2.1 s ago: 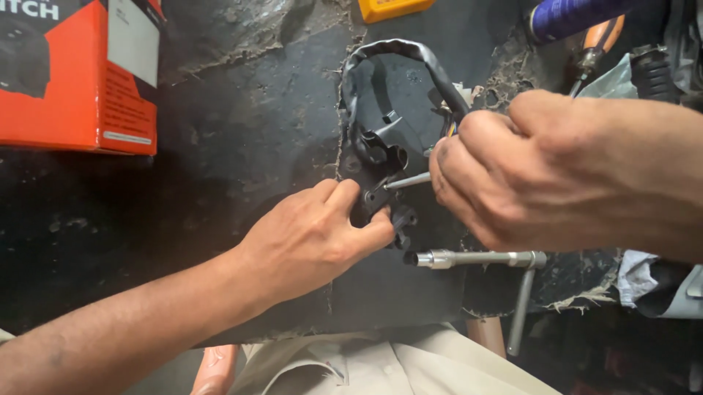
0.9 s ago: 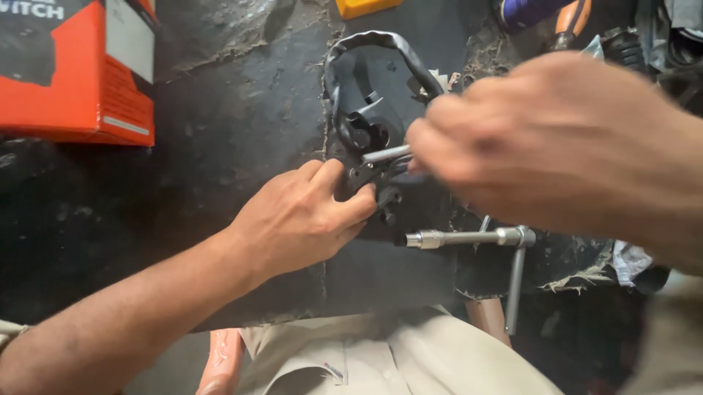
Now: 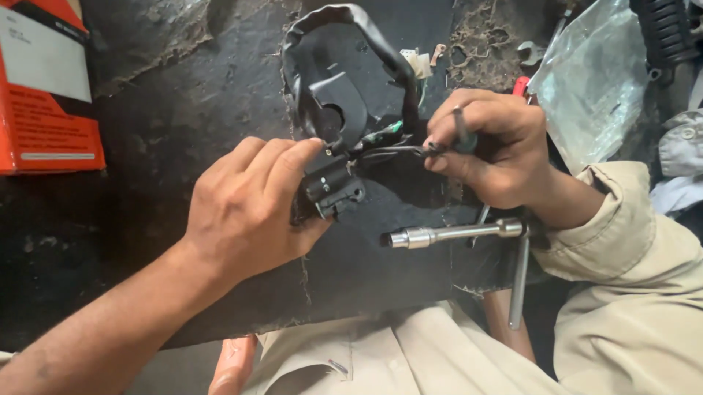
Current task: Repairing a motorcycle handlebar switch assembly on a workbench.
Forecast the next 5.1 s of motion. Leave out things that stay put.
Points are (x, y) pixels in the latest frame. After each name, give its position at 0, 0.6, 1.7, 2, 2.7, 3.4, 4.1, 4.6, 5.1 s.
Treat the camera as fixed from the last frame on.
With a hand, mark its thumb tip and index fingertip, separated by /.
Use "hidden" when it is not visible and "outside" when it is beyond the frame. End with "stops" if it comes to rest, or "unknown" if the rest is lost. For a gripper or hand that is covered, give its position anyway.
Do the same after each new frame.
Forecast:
black handlebar switch assembly with wiring harness: (327, 184) (327, 185) (327, 182) (328, 182) (333, 187) (336, 184) (312, 184) (318, 187) (293, 158)
green-handled screwdriver: (464, 137) (473, 157) (453, 163) (477, 116) (457, 131) (396, 190) (367, 191) (365, 202) (593, 67)
left hand: (317, 214)/(314, 142) (315, 215)/(315, 144) (313, 214)/(314, 142) (338, 212)/(306, 132) (321, 217)/(320, 156) (318, 218)/(319, 142) (310, 212)/(297, 134) (314, 212)/(302, 125) (300, 190)/(284, 115)
right hand: (429, 162)/(435, 146) (440, 194)/(439, 183) (435, 187)/(435, 176) (439, 139)/(440, 126) (403, 131)/(398, 80) (399, 218)/(362, 188) (354, 202)/(319, 140) (348, 212)/(322, 158) (484, 97)/(494, 57)

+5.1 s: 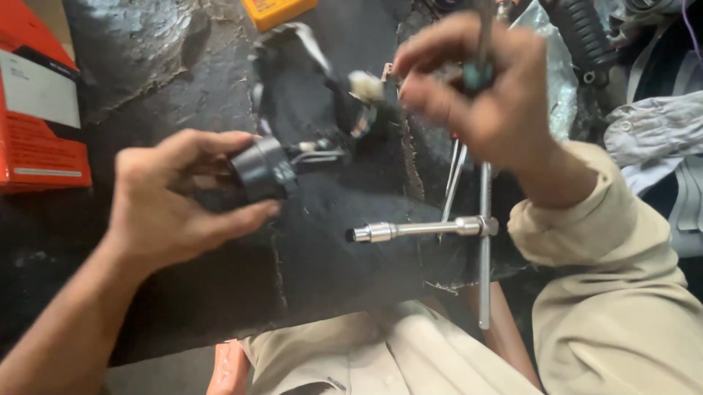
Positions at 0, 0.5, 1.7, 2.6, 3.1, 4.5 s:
black handlebar switch assembly with wiring harness: (258, 172) (261, 191) (213, 184) (218, 202) (243, 221) (244, 209)
green-handled screwdriver: (478, 68) (372, 105) outside (471, 29) (473, 37) (364, 122)
left hand: (267, 199)/(247, 137) (264, 218)/(251, 168) (222, 212)/(200, 154) (223, 232)/(212, 182) (312, 128)/(305, 98) (279, 96)/(283, 88)
right hand: (399, 102)/(402, 70) (352, 128)/(350, 116) outside/(519, 14) (425, 53)/(436, 41) (406, 73)/(411, 54) (306, 135)/(309, 105)

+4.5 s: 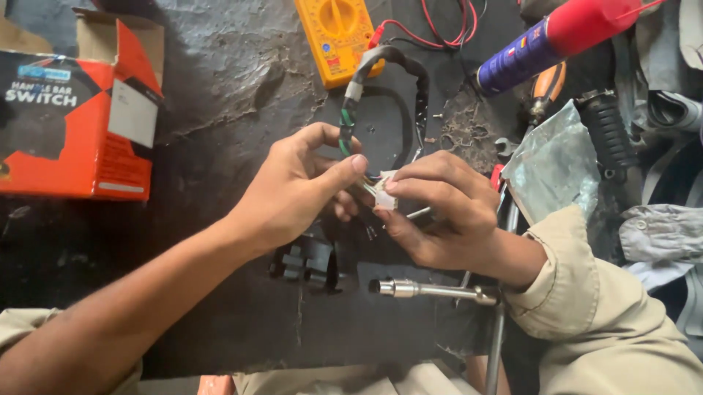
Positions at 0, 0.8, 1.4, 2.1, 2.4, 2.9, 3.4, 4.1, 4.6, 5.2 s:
black handlebar switch assembly with wiring harness: (306, 263) (327, 258) (321, 264) (323, 266) (323, 264) (316, 267) stops
left hand: (359, 165)/(358, 153) (353, 175)/(365, 136) (355, 175)/(359, 139) (346, 172)/(353, 130) (354, 172)/(356, 163) (349, 169)/(356, 155) (351, 175)/(358, 147) (349, 158)/(347, 170) (345, 151)/(348, 165) (346, 158)/(352, 160)
right hand: (377, 205)/(393, 185) (410, 157)/(399, 152) (384, 187)/(384, 173) (396, 179)/(390, 175) (381, 205)/(375, 171) (403, 176)/(380, 163) (380, 216)/(376, 192) (398, 203)/(377, 180) (387, 201)/(387, 164) (390, 197)/(367, 172)

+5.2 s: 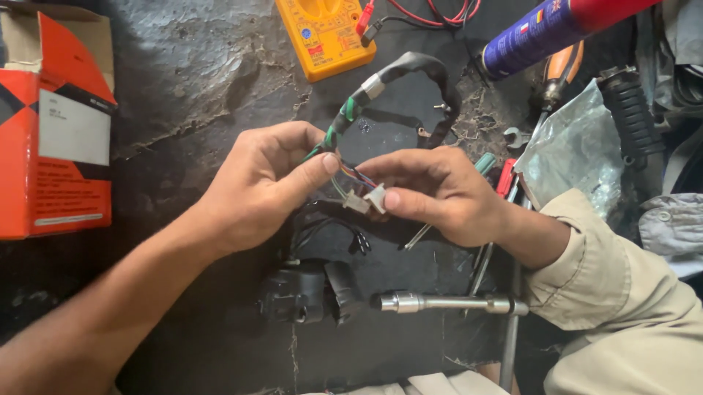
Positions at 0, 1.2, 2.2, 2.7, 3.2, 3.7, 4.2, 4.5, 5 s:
black handlebar switch assembly with wiring harness: (305, 292) (304, 287) (299, 298) (295, 294) (309, 286) (345, 249) (345, 243) (336, 245) (334, 235)
left hand: (335, 163)/(343, 163) (338, 165)/(346, 170) (326, 154)/(327, 169) (263, 181)/(260, 117) (274, 342)/(302, 266) (305, 290)/(328, 225) (311, 285)/(334, 205) (309, 292)/(327, 205) (315, 280)/(341, 186)
right hand: (387, 203)/(360, 174) (376, 227)/(432, 158) (357, 207)/(366, 164) (357, 195)/(350, 170) (357, 315)/(336, 246) (379, 292)/(364, 196) (379, 296)/(364, 201) (376, 293)/(356, 196) (357, 280)/(349, 199)

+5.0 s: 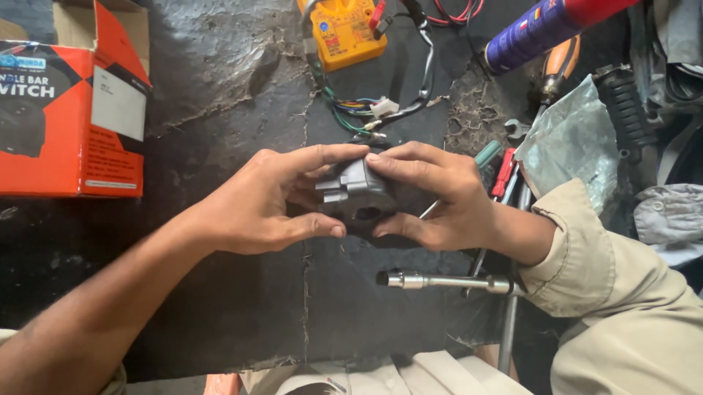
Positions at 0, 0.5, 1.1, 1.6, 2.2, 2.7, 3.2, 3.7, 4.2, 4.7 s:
black handlebar switch assembly with wiring harness: (358, 193) (358, 199) (371, 219) (364, 209) (358, 199) (343, 188) (346, 214) (349, 210) (363, 188) (361, 188)
left hand: (341, 232)/(364, 149) (339, 250)/(357, 137) (368, 276)/(361, 180) (365, 254)/(359, 176) (363, 245)/(353, 180) (358, 226)/(329, 147) (370, 251)/(318, 183) (375, 240)/(321, 173) (369, 215)/(338, 143) (369, 216)/(336, 143)
right hand: (377, 236)/(372, 159) (371, 236)/(376, 158) (370, 230)/(391, 177) (406, 241)/(383, 169) (396, 211)/(372, 160) (384, 220)/(372, 146) (390, 239)/(365, 176) (397, 238)/(361, 170) (379, 227)/(361, 148) (377, 238)/(359, 149)

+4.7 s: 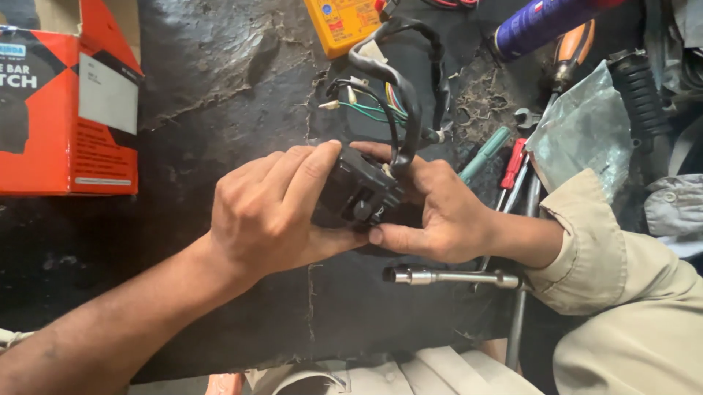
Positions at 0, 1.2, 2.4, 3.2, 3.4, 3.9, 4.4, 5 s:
black handlebar switch assembly with wiring harness: (357, 189) (361, 192) (343, 160) (359, 155) (346, 157) (350, 162) (351, 171) (356, 169)
red-handled screwdriver: (507, 183) (507, 183) (507, 183) (519, 182) (514, 179) (502, 187) (451, 183) (426, 152)
left hand: (366, 218)/(331, 143) (327, 163)/(330, 174) (365, 172)/(292, 186) (369, 169)/(344, 122) (354, 171)/(334, 119) (351, 190)/(361, 124) (362, 194)/(358, 121) (351, 193)/(366, 135)
right hand: (374, 241)/(355, 147) (374, 219)/(392, 204) (394, 195)/(406, 186) (562, 214)/(526, 192) (545, 195)/(509, 174) (512, 212)/(508, 187) (464, 189)/(447, 179) (489, 170)/(434, 143)

